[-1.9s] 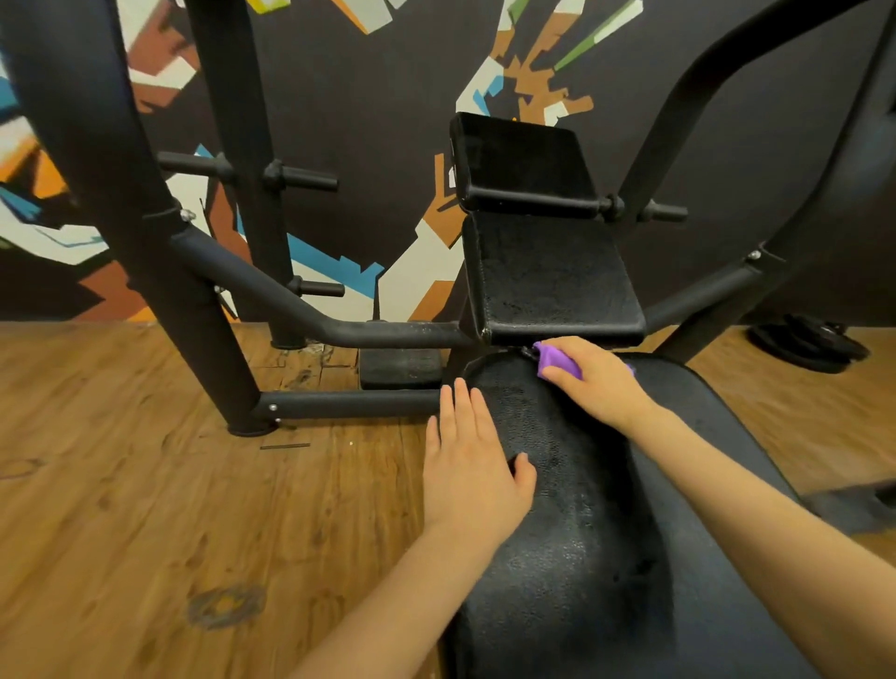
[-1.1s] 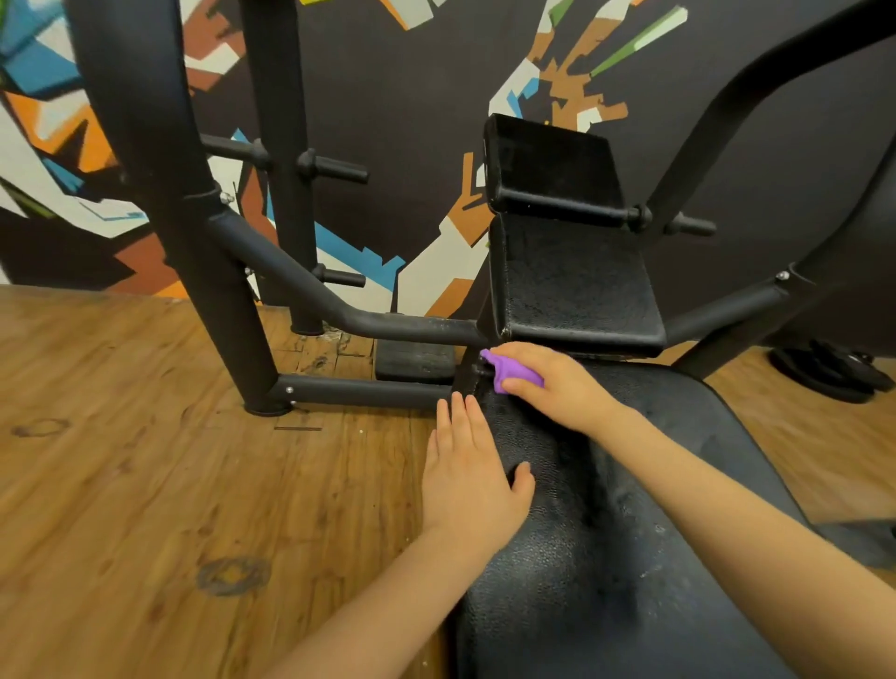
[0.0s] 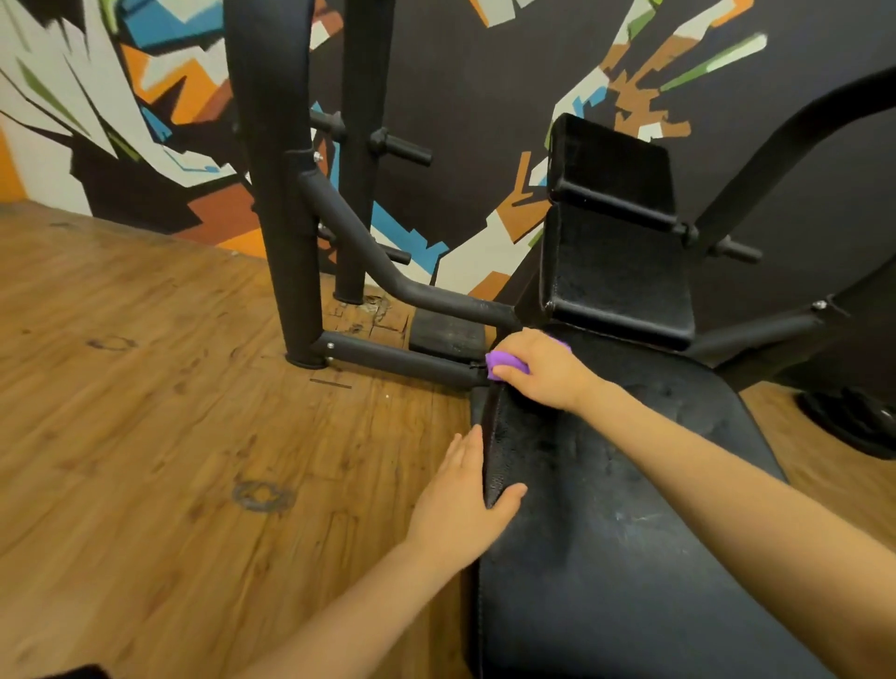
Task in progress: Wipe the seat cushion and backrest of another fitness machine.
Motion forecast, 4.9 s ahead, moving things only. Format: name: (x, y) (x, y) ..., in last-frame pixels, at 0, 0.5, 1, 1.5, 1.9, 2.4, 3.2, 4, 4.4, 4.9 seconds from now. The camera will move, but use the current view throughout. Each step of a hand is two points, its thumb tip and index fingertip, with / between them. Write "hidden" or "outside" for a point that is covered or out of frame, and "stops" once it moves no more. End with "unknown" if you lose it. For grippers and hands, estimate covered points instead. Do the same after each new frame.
purple cleaning cloth: (514, 363) (500, 405) (493, 452) (495, 516) (495, 502) (498, 565) (627, 609) (603, 472) (669, 419) (735, 437)
left hand: (524, 475)/(481, 409) (511, 551)/(473, 463) (506, 602)/(467, 480) (501, 614)/(449, 478) (486, 644)/(454, 484) (454, 615)/(465, 495) (510, 563)/(491, 473) (521, 527)/(498, 462) stops
right hand: (490, 366)/(496, 368) (477, 417)/(479, 419) (471, 474)/(469, 461) (470, 559)/(457, 534) (469, 550)/(461, 527) (483, 618)/(454, 574) (615, 638)/(568, 592) (574, 482)/(572, 433) (641, 408)/(650, 393) (729, 448)/(735, 415)

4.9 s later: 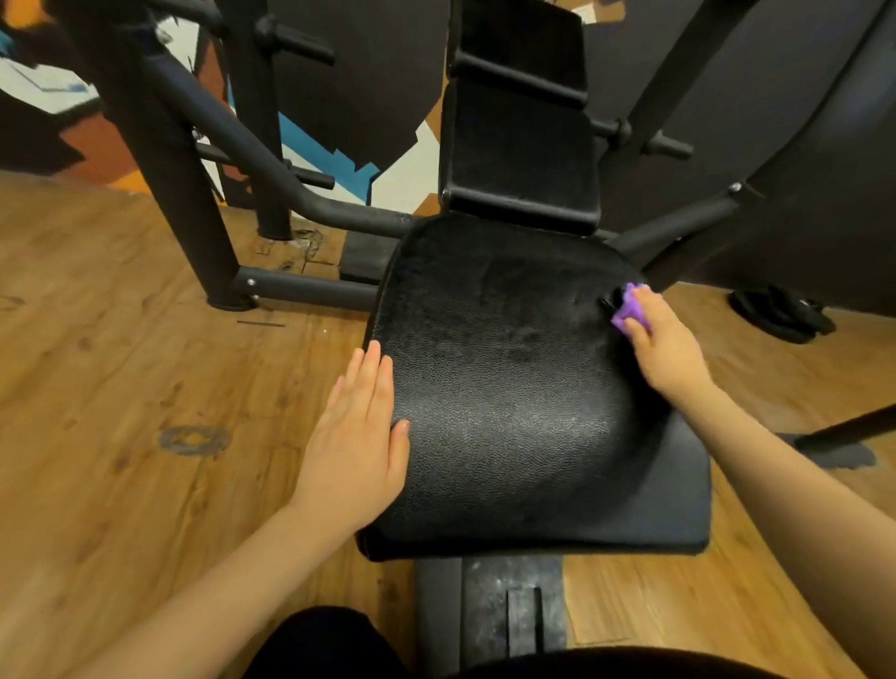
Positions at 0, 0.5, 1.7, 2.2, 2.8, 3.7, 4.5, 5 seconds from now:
purple cleaning cloth: (631, 311) (572, 410) (520, 523) (673, 526) (673, 389) (573, 291) (782, 282) hidden
left hand: (402, 417)/(382, 362) (402, 417)/(381, 361) (440, 429)/(419, 374) (485, 454)/(463, 394) (490, 454)/(465, 395) (450, 362)/(427, 325) (799, 165)/(704, 77) unknown
right hand: (625, 322)/(633, 290) (537, 429)/(532, 383) (526, 549)/(473, 526) (660, 548)/(630, 503) (662, 402)/(674, 361) (548, 275)/(579, 253) (833, 343)/(783, 213) unknown

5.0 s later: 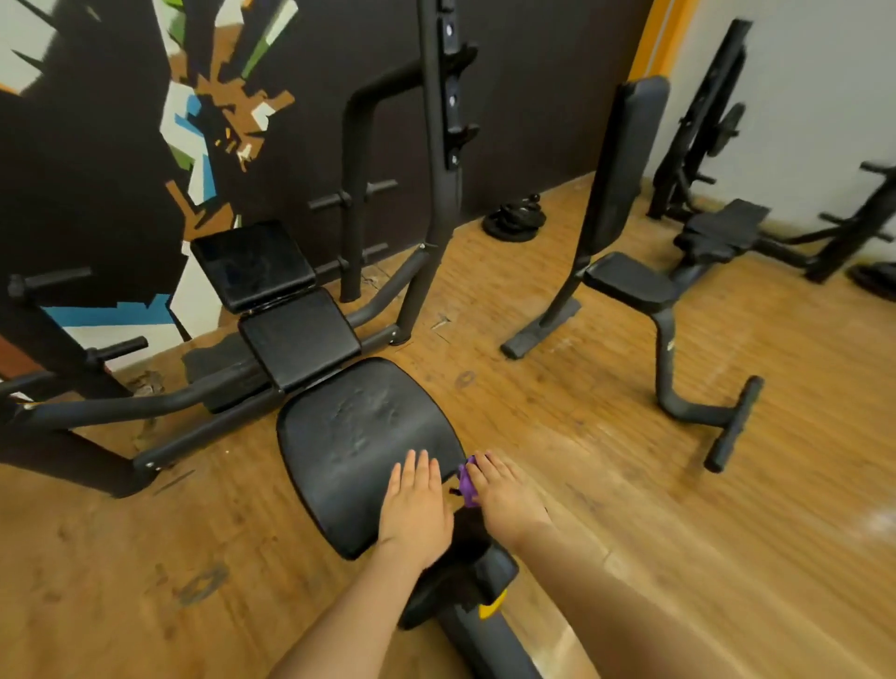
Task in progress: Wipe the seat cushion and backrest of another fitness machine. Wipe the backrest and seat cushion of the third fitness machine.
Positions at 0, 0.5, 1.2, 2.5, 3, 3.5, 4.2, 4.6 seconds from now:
purple cleaning cloth: (469, 482) (479, 613) outside outside outside (844, 253) (721, 177) (683, 105)
left hand: (449, 493)/(431, 448) (460, 615)/(449, 545) outside/(684, 667) outside outside (842, 252)/(819, 234) (727, 174)/(712, 160) (683, 101)/(674, 80)
right hand: (480, 491)/(466, 448) (489, 634)/(489, 564) outside/(733, 674) outside outside (852, 255)/(838, 234) (728, 181)/(715, 162) (688, 114)/(682, 88)

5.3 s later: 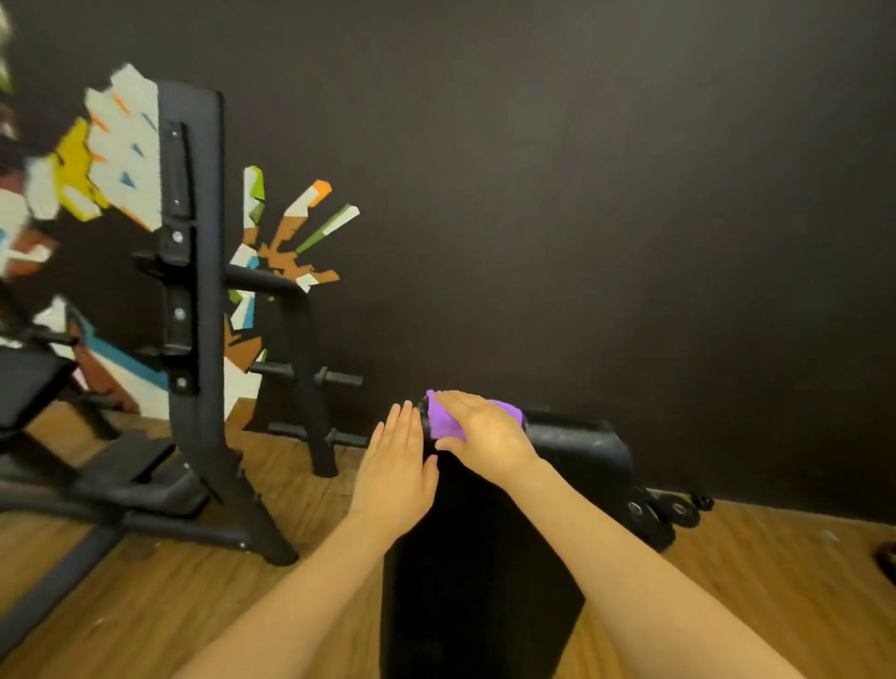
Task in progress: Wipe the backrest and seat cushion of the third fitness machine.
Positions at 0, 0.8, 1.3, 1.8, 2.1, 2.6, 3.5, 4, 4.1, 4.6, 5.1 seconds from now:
purple cleaning cloth: (466, 414) (520, 412) (499, 394) (469, 413) (584, 427) (460, 410) (578, 425) (510, 411) (476, 405) (485, 413) (496, 415)
left hand: (435, 443)/(418, 395) (476, 448)/(461, 391) (461, 433)/(454, 384) (451, 444)/(428, 389) (454, 445)/(429, 390) (453, 445)/(431, 389) (454, 447)/(430, 392) (434, 445)/(404, 396) (432, 445)/(405, 395) (423, 456)/(397, 406) (424, 465)/(405, 409)
right hand: (438, 433)/(435, 389) (517, 421)/(501, 407) (497, 399)/(498, 359) (463, 414)/(457, 398) (576, 432)/(574, 412) (465, 406)/(445, 391) (578, 427)/(573, 424) (479, 404)/(473, 402) (445, 401)/(442, 398) (478, 422)/(454, 403) (498, 413)/(477, 402)

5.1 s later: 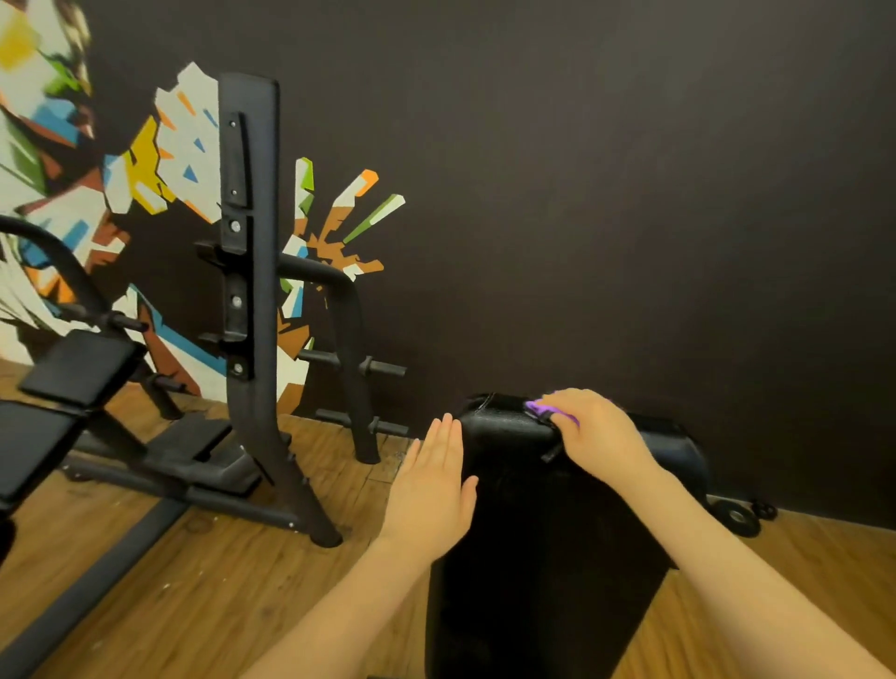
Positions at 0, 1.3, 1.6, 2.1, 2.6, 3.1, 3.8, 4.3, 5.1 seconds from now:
purple cleaning cloth: (553, 413) (559, 439) (660, 456) (544, 436) (666, 472) (611, 451) (627, 451) (536, 430) (595, 473)
left hand: (478, 462)/(458, 404) (524, 474)/(534, 399) (480, 481)/(493, 406) (486, 482)/(492, 404) (489, 488)/(493, 406) (481, 489)/(490, 408) (466, 481)/(472, 409) (460, 478)/(460, 408) (428, 503)/(439, 438)
right hand: (556, 411)/(533, 398) (526, 479)/(522, 419) (645, 505)/(635, 452) (503, 491)/(506, 429) (629, 500)/(643, 453) (595, 481)/(595, 437) (624, 482)/(606, 439) (500, 439)/(502, 388) (606, 541)/(558, 471)

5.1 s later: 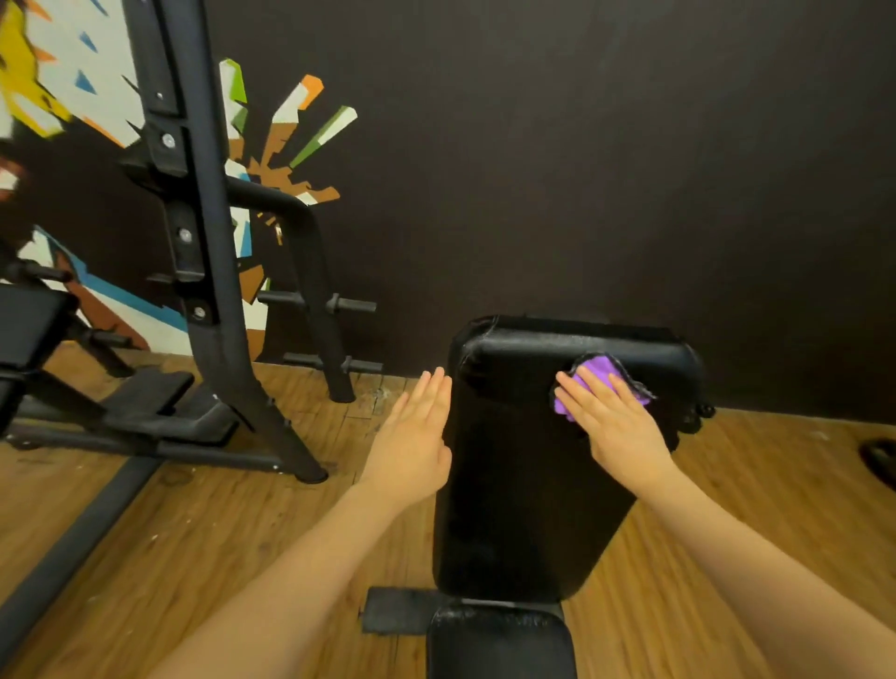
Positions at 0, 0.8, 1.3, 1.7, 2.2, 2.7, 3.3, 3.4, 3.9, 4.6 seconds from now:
purple cleaning cloth: (599, 386) (641, 401) (500, 420) (495, 416) (671, 438) (531, 431) (569, 440) (605, 444) (661, 438) (626, 454)
left hand: (442, 428)/(449, 365) (527, 367)/(574, 338) (522, 363)/(557, 342) (519, 363)/(552, 339) (522, 367)/(553, 339) (520, 366)/(552, 337) (520, 364)/(551, 337) (524, 363)/(553, 335) (515, 370)/(542, 321) (517, 440)/(515, 396)
right hand: (609, 446)/(564, 387) (609, 405)/(658, 373) (498, 470)/(475, 425) (496, 449)/(465, 411) (658, 446)/(677, 411) (480, 444)/(517, 411) (561, 486)/(545, 425) (586, 492)/(583, 431) (626, 438)/(658, 411) (595, 457)/(613, 429)

